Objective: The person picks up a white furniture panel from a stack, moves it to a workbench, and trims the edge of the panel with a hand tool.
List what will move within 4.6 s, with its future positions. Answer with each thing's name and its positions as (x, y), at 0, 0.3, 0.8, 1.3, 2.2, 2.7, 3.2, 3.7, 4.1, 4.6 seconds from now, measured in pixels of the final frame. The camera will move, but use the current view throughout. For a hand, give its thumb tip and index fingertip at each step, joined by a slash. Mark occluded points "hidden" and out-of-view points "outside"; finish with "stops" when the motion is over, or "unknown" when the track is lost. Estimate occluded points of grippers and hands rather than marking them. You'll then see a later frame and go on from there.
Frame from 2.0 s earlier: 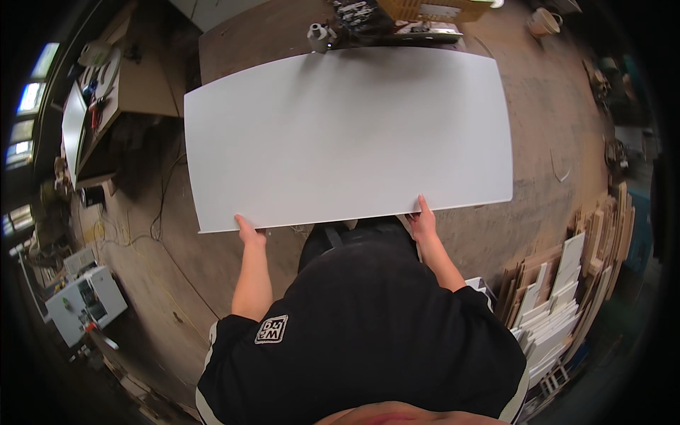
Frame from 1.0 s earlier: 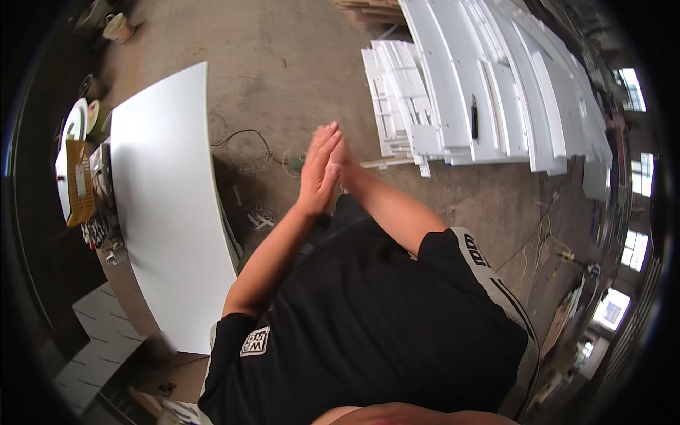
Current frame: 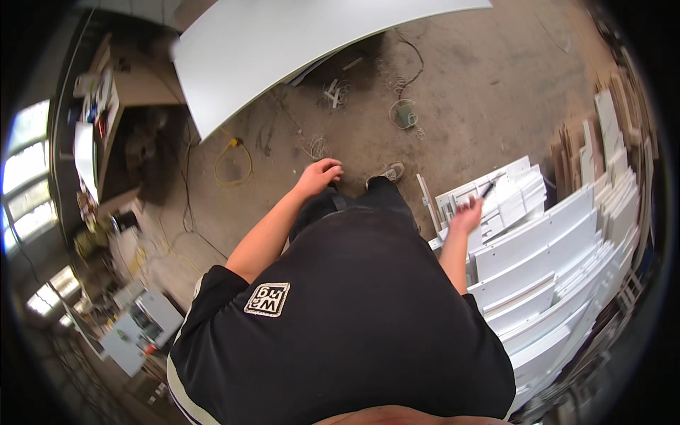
black utility knife: (483, 195) (320, 139) (204, 168) (215, 170) (208, 164) (206, 146) (206, 149) (198, 154) (198, 155) (207, 159)
left hand: (338, 166)/(341, 164) (294, 165)/(305, 155) (209, 155)/(211, 162) (218, 155)/(221, 161) (215, 155)/(227, 150) (214, 145)/(222, 135) (214, 145)/(226, 143) (204, 154)/(216, 154) (203, 153)/(216, 155) (213, 156)/(225, 158)
right hand: (480, 200)/(474, 197) (338, 149)/(332, 142) (277, 169)/(284, 165) (298, 159)/(302, 156) (228, 50)/(230, 34) (218, 41)/(221, 24) stops

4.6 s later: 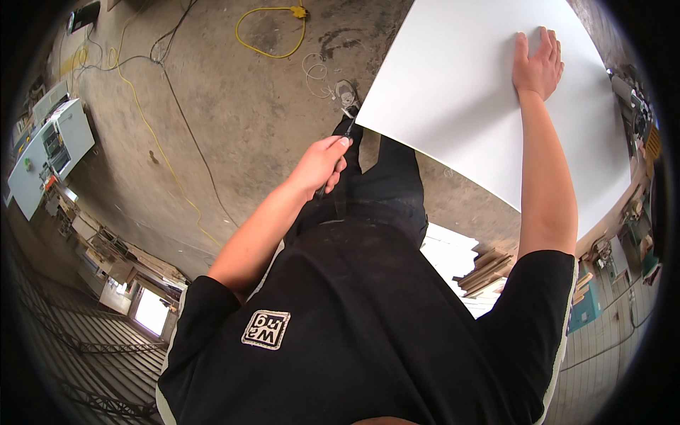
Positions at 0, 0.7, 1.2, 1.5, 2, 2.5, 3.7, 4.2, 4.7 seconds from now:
black utility knife: (340, 149) (352, 133) (347, 115) outside outside outside outside outside outside
left hand: (347, 141)/(352, 146) (359, 117)/(360, 126) (355, 107)/(356, 109) outside unknown

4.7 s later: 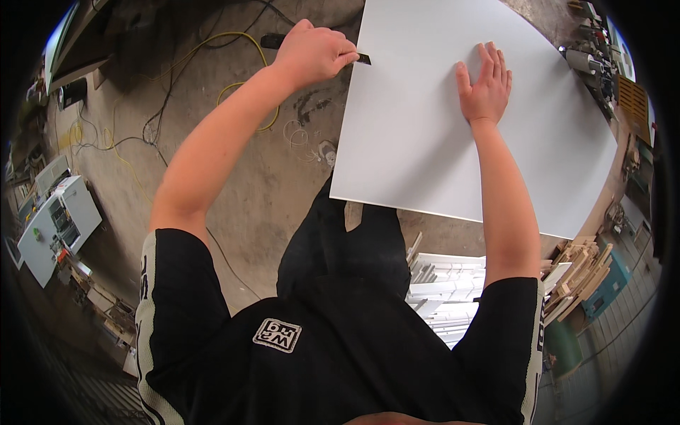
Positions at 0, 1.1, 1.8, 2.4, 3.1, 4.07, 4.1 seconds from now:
black utility knife: (313, 49) (298, 187) (322, 196) (311, 233) (312, 189) (318, 209) (320, 209)
left hand: (353, 58)/(346, 59) (330, 192)/(329, 186) (338, 194)/(328, 191) (313, 218)/(314, 223) (320, 189)/(311, 194) (330, 207)/(319, 213) (331, 206)/(321, 213)
right hand: (461, 63)/(480, 47) (464, 58)/(485, 39) (465, 58)/(485, 40) (458, 82)/(483, 39) (481, 108)/(513, 60) unknown

